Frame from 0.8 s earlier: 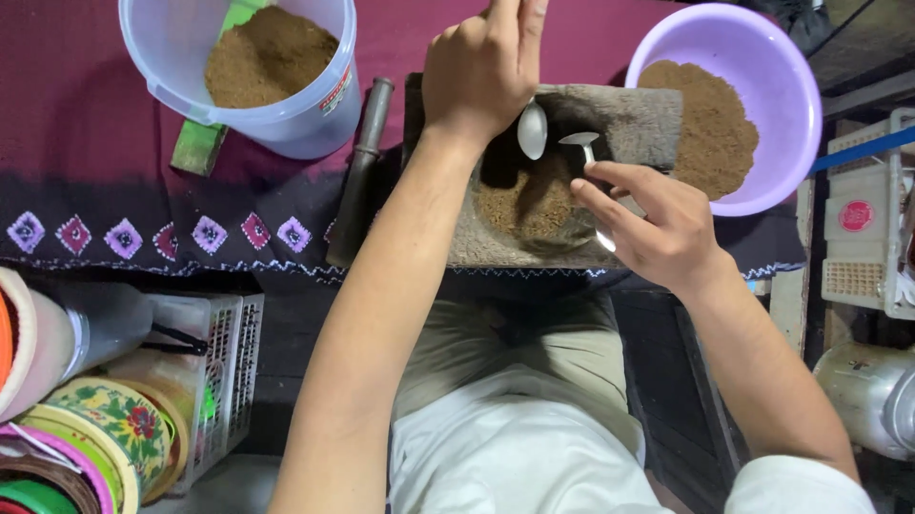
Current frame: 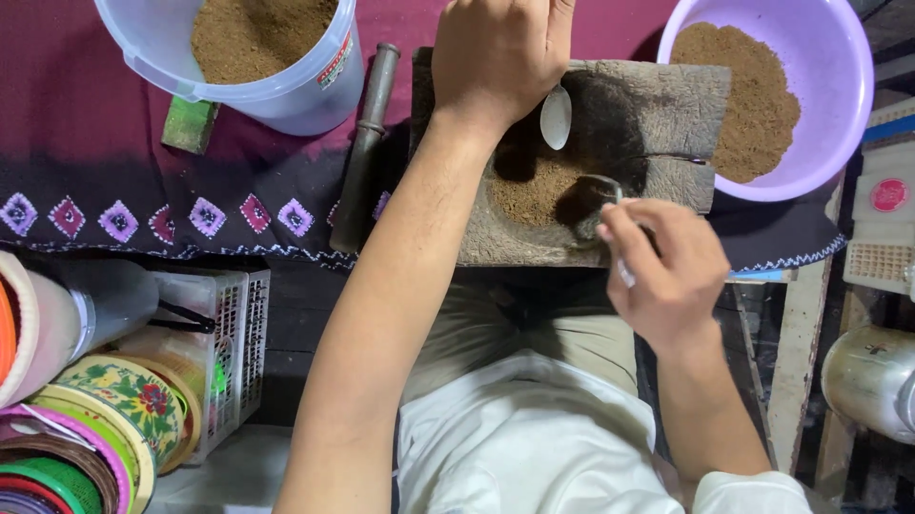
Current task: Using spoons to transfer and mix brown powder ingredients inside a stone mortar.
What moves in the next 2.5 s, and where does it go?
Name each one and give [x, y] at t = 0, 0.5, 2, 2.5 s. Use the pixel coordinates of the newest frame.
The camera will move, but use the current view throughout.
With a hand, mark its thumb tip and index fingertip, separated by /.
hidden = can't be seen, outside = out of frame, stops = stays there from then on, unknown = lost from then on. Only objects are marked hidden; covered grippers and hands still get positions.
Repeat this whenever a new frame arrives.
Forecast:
metal spoon: [556, 97] [558, 100] [628, 103] [565, 155]
metal spoon: [616, 217] [569, 209] [645, 6] [637, 15]
left hand: outside/[545, 21] outside [640, 114]/[614, 116] [553, 182]/[530, 212]
right hand: [612, 231]/[605, 217] [575, 233]/[562, 223] outside [654, 5]/[641, 8]

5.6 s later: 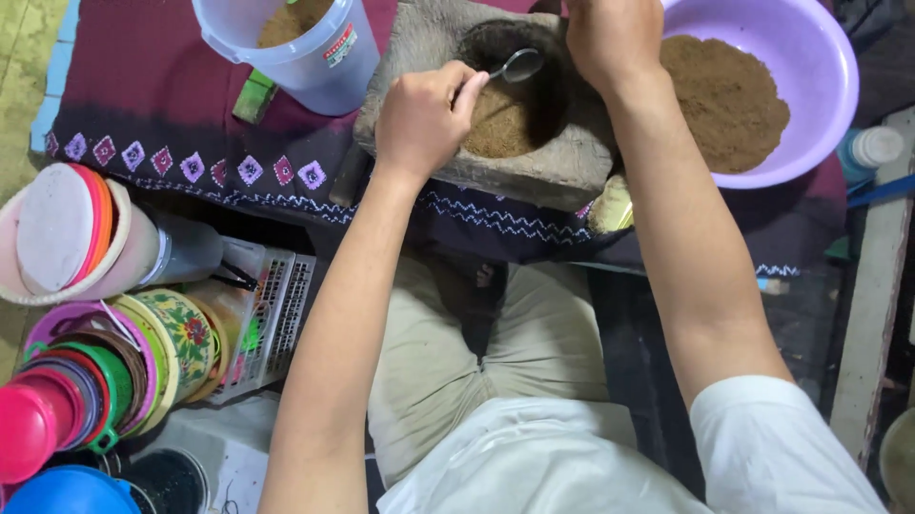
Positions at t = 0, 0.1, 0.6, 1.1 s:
metal spoon: [497, 74] [497, 93] [493, 133] [488, 115]
metal spoon: [560, 7] [558, 6] outside outside
left hand: [484, 76]/[476, 92] [488, 91]/[475, 105] [492, 148]/[479, 151] [484, 128]/[478, 127]
right hand: [603, 1]/[591, 8] outside/[586, 7] outside outside

